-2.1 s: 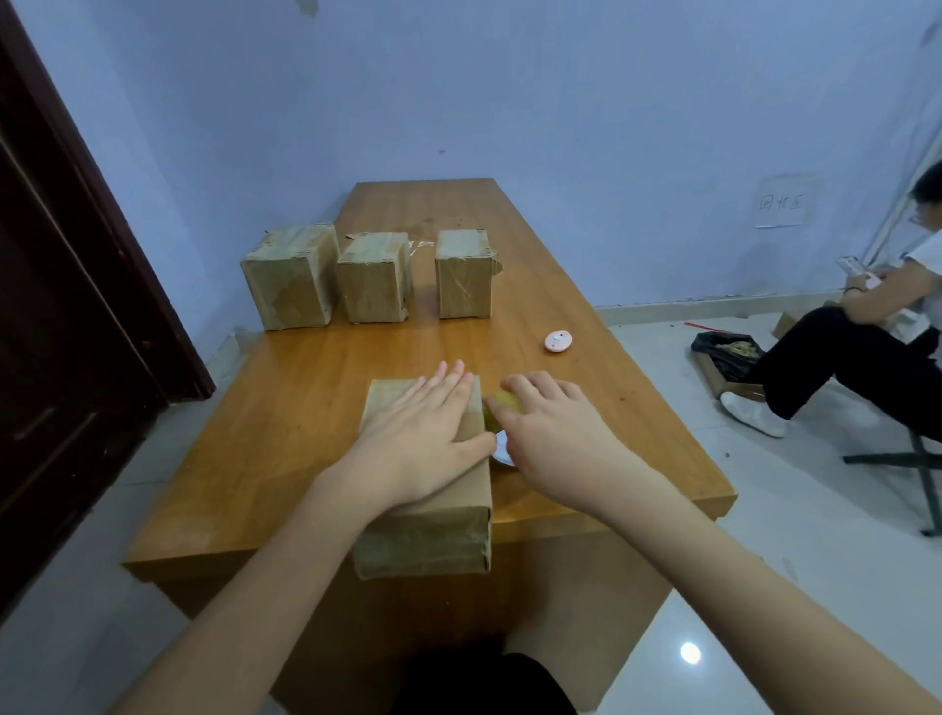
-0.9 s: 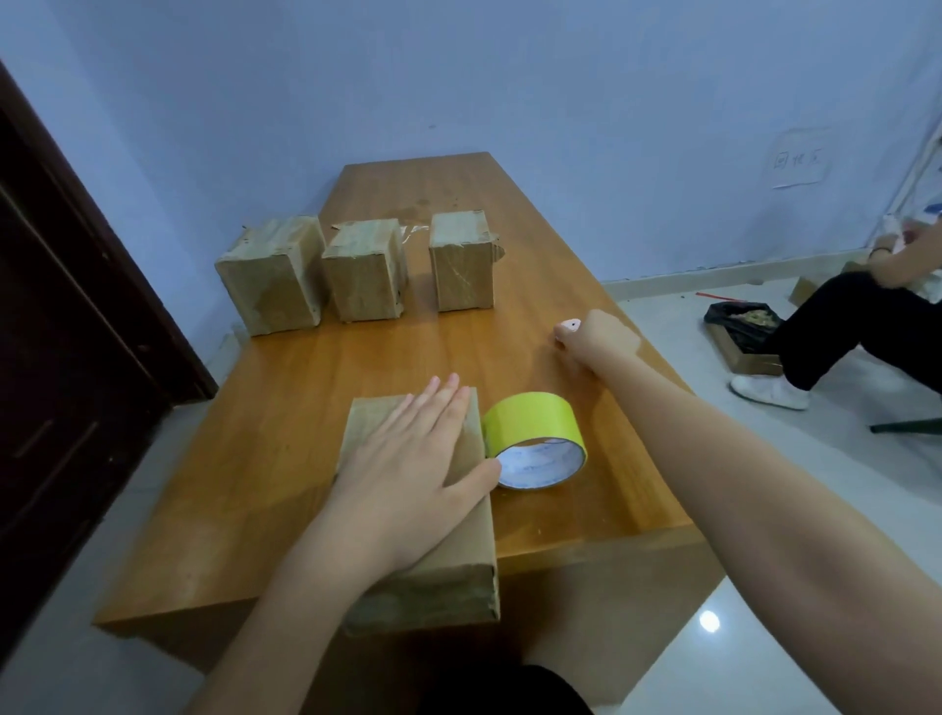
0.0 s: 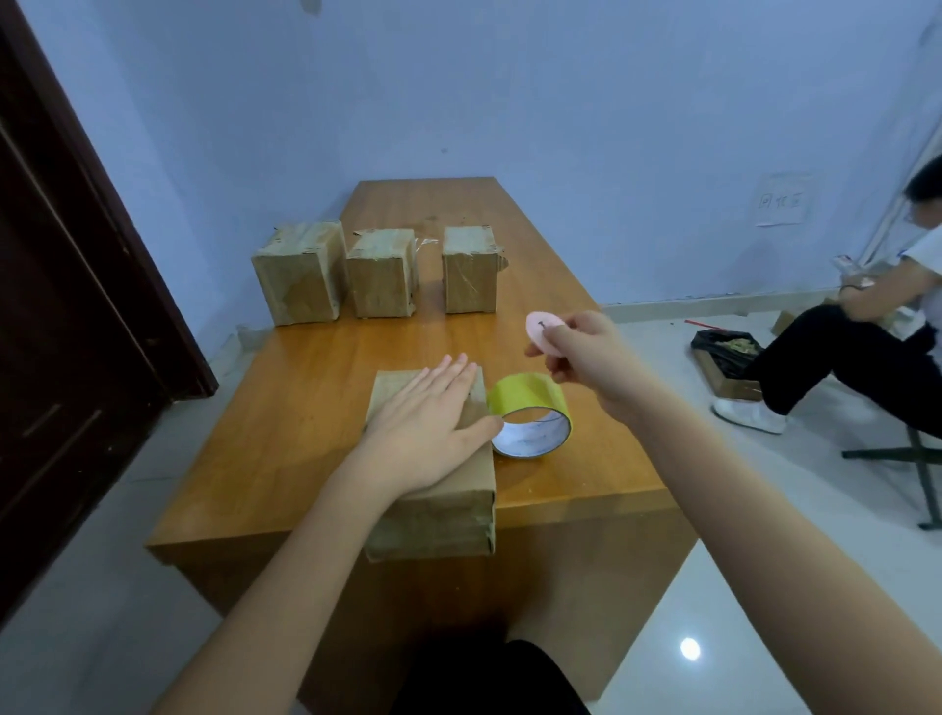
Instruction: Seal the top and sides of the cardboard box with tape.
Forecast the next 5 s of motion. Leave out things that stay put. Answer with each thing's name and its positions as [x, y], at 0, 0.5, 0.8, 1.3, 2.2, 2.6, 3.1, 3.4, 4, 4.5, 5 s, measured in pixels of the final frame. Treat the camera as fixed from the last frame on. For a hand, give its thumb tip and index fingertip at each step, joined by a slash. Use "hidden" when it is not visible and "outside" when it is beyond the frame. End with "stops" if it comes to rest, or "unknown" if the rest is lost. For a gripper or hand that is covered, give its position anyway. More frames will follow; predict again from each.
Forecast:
small pink oval cutter: [546, 332] [541, 378] [540, 382] [517, 389] [495, 387] [501, 395] [510, 414] [551, 393] [618, 407] [613, 430] [617, 433]
left hand: [504, 410]/[479, 349] [503, 409]/[480, 350] [502, 411]/[480, 353] [502, 410]/[481, 352] [494, 404]/[477, 352] [491, 399]/[476, 353] [477, 390]/[475, 354] stops
right hand: [549, 331]/[534, 335] [531, 362]/[543, 380] [530, 362]/[535, 385] [515, 374]/[511, 359] [507, 367]/[497, 367] [513, 373]/[500, 367] [519, 393]/[505, 382] [552, 377]/[547, 365] [621, 394]/[606, 403] [622, 394]/[644, 413] [485, 388]/[488, 409]

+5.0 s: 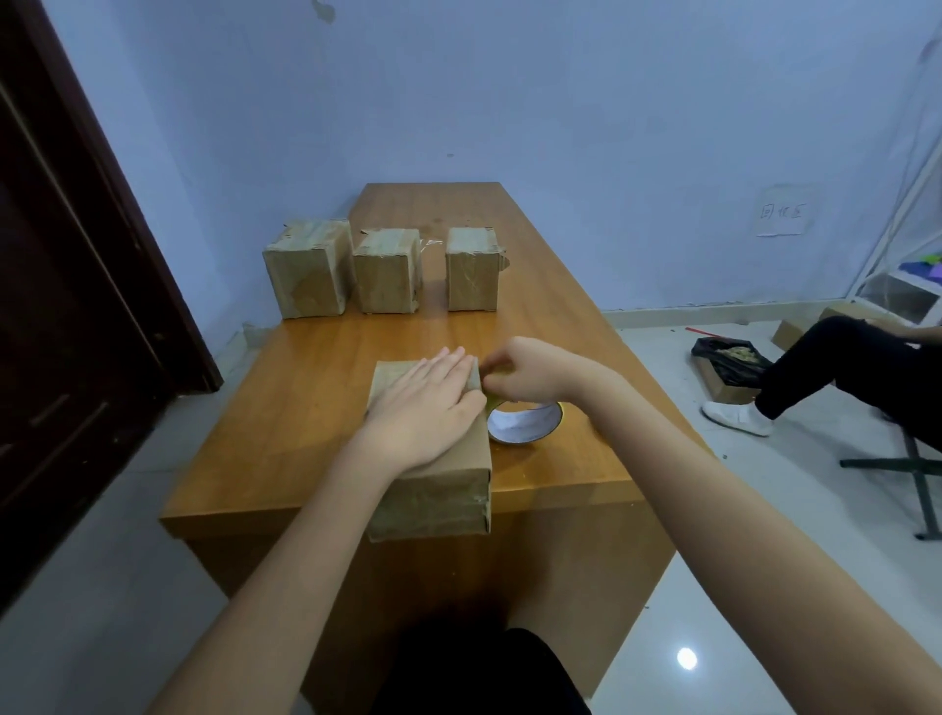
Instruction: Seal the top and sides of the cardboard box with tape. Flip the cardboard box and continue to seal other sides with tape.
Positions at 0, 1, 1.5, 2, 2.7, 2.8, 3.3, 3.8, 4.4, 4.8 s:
brown cardboard box: [430, 450] [436, 448] [435, 448] [435, 447] [434, 438] [435, 424] [447, 412] [459, 413] [457, 406] [448, 427]
yellow tape roll: [523, 405] [539, 396] [568, 393] [571, 424] stops
left hand: [477, 381]/[475, 344] [486, 383]/[481, 346] [485, 383]/[480, 346] [464, 373]/[473, 331] [365, 395]/[397, 396] [362, 366]/[395, 362] [409, 351]/[433, 338] [421, 410]/[422, 374] [461, 435]/[434, 357] [453, 450]/[401, 357]
right hand: [484, 378]/[486, 398] [484, 365]/[490, 372] [531, 357]/[533, 355] [524, 415]/[512, 376] [475, 407]/[482, 377] [479, 393]/[481, 379] [492, 370]/[468, 392] [488, 384]/[485, 364] [505, 388]/[495, 373] [482, 409]/[475, 419]

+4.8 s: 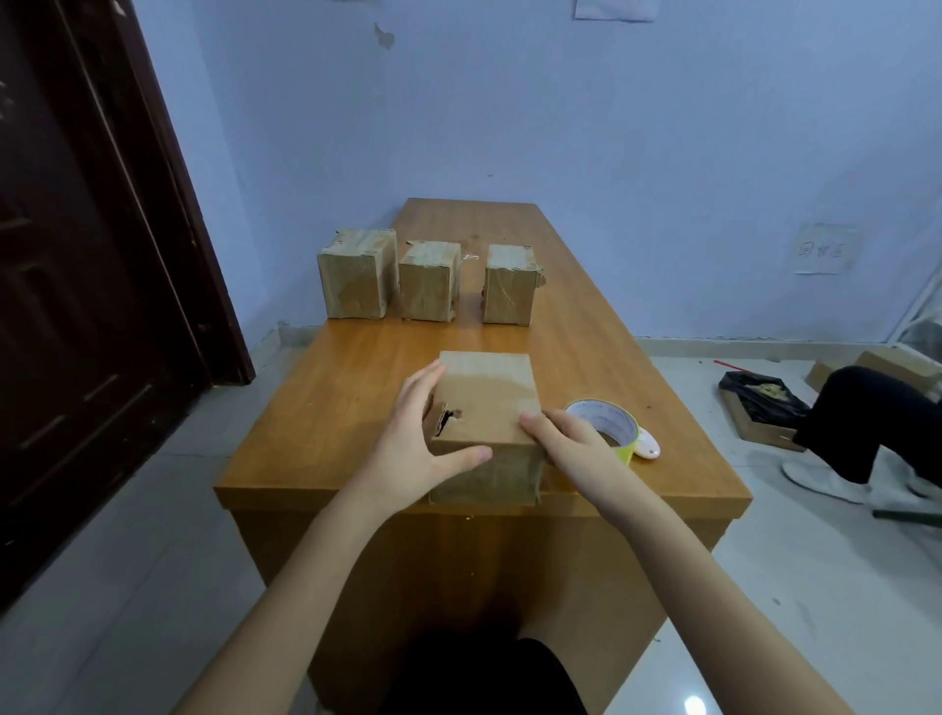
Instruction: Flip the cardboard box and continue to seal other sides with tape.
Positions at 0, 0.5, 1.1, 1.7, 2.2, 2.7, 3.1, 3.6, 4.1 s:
yellow tape roll: [603, 432] [603, 432] [603, 432] [603, 432] [603, 432] [611, 421] [607, 398] [563, 382] [518, 357]
left hand: [490, 447]/[446, 358] [496, 435]/[460, 360] [456, 435]/[460, 394] [455, 432]/[462, 407] [470, 426]/[476, 383] [466, 397]/[474, 397] [541, 383]/[538, 351] [502, 346]/[502, 348] [451, 324]/[458, 337]
right hand: [519, 412]/[510, 422] [494, 430]/[482, 399] [491, 431]/[475, 408] [490, 433]/[471, 408] [573, 404]/[565, 364] [581, 449]/[629, 374] [593, 448]/[620, 337] [540, 407]/[574, 319] [486, 389]/[527, 327]

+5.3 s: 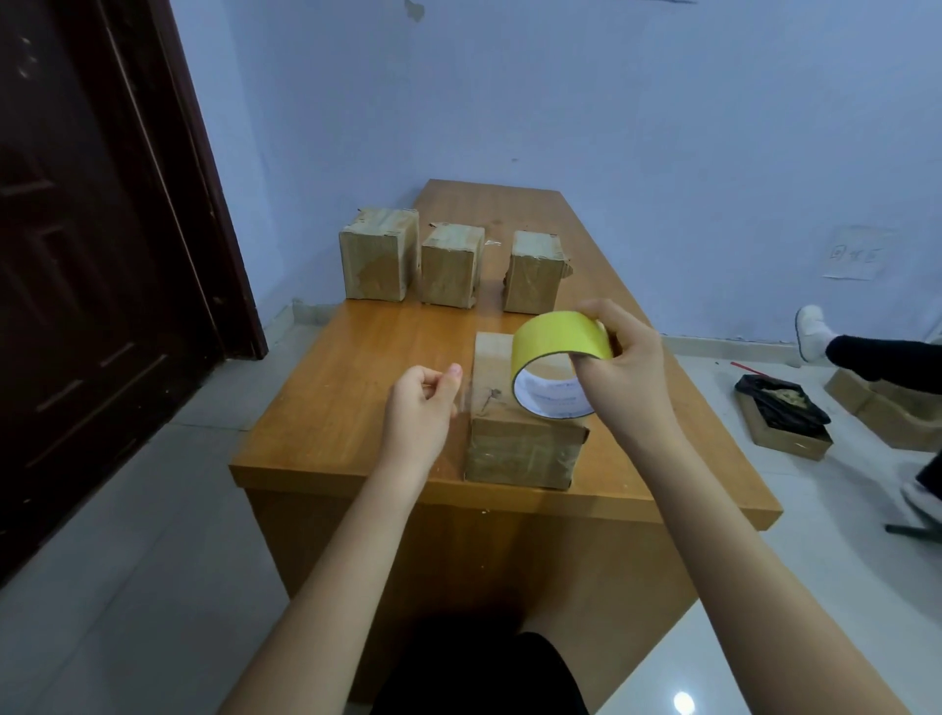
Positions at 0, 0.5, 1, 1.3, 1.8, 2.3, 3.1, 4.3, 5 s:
brown cardboard box: [523, 414] [523, 414] [523, 414] [523, 414] [525, 413] [515, 413] [501, 410] stops
yellow tape roll: [562, 364] [551, 369] [550, 370] [552, 371] [563, 369] [561, 370] [559, 373] [600, 384] [607, 420]
left hand: [454, 361]/[454, 387] [460, 370]/[459, 399] [458, 390]/[460, 416] [497, 386]/[481, 351] [520, 418]/[498, 356] [524, 424]/[479, 358] [507, 430]/[466, 372] [505, 433]/[467, 386] [512, 427]/[478, 373]
right hand: [572, 339]/[555, 318] [562, 348]/[535, 322] [558, 342]/[533, 320] [564, 342]/[537, 320] [571, 386]/[584, 336] [572, 382]/[567, 371] [561, 390]/[558, 387] [585, 402]/[579, 402] [581, 437]/[584, 440]

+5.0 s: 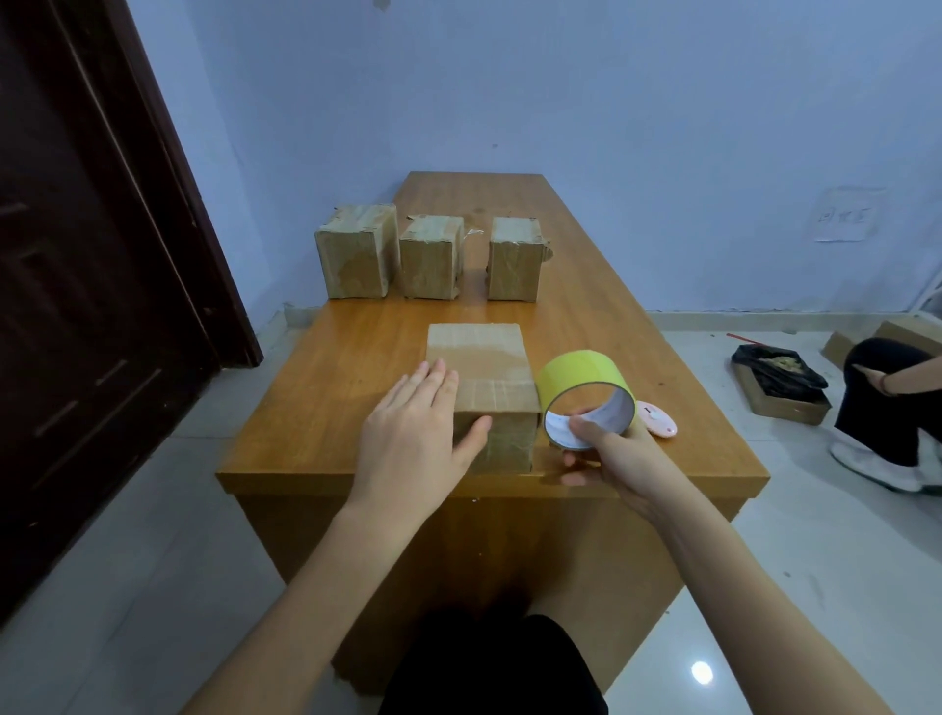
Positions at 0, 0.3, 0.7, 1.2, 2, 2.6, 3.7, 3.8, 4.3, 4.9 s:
brown cardboard box: [483, 397] [479, 396] [481, 398] [477, 393] [488, 381] [461, 395] [451, 388] stops
yellow tape roll: [586, 400] [585, 401] [584, 399] [584, 394] [567, 357] [488, 334] [477, 330] [480, 330] [507, 332] [540, 341]
left hand: [490, 413]/[455, 363] [521, 411]/[514, 350] [482, 419]/[456, 345] [540, 415]/[526, 342] [514, 390]/[478, 325] [453, 395]/[428, 352] [455, 435]/[423, 381] [459, 434]/[423, 378] [464, 435]/[429, 367] [462, 435]/[433, 363]
right hand: [564, 419]/[568, 421] [561, 420]/[562, 424] [561, 417]/[566, 421] [570, 408]/[574, 406] [566, 374]/[557, 376] [497, 350]/[502, 336] [474, 340]/[489, 332] [490, 337]/[495, 336] [509, 340]/[508, 350] [532, 351]/[540, 343]

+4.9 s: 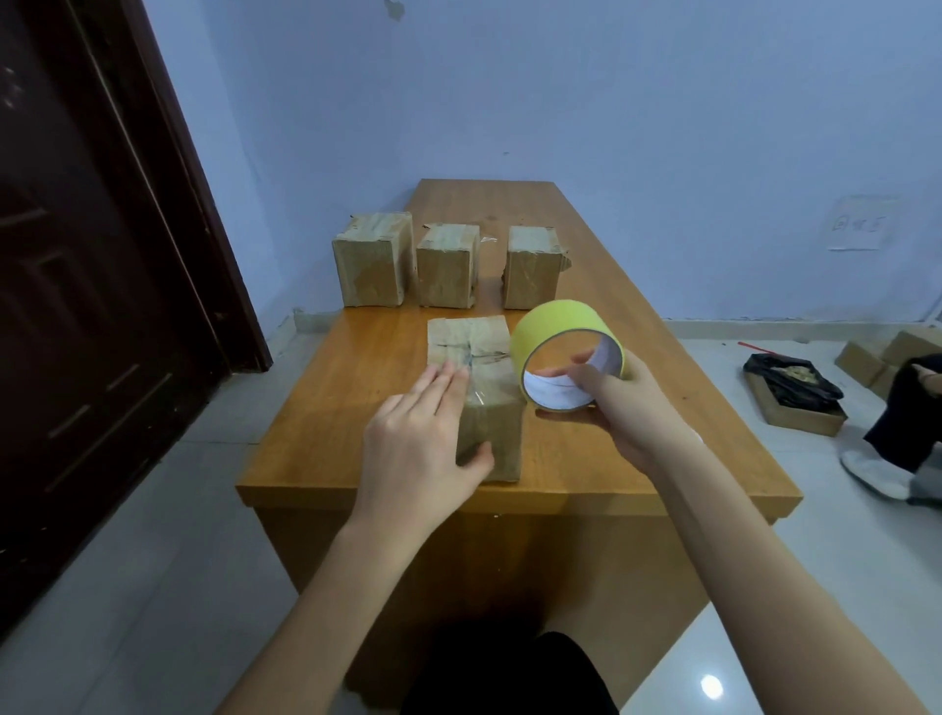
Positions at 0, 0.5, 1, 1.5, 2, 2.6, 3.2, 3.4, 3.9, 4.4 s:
brown cardboard box: [474, 398] [479, 399] [478, 396] [479, 399] [483, 389] [496, 393] [489, 415] [486, 415] [486, 409] [492, 406]
yellow tape roll: [567, 355] [574, 386] [574, 387] [573, 387] [576, 376] [575, 375] [507, 359] [503, 361] [533, 355] [555, 354]
left hand: [488, 452]/[458, 378] [483, 450]/[461, 379] [544, 418]/[524, 347] [467, 434]/[455, 382] [541, 403]/[523, 332] [506, 400]/[483, 333] [463, 445]/[449, 391] [475, 439]/[451, 363] [485, 438]/[463, 373] [484, 442]/[465, 379]
right hand: [559, 367]/[567, 358] [545, 406]/[545, 406] [551, 411]/[546, 415] [551, 408]/[552, 410] [544, 391]/[537, 393] [572, 397]/[567, 393] [508, 373]/[517, 354] [513, 381]/[514, 353] [529, 372]/[539, 369] [548, 369]/[555, 363]

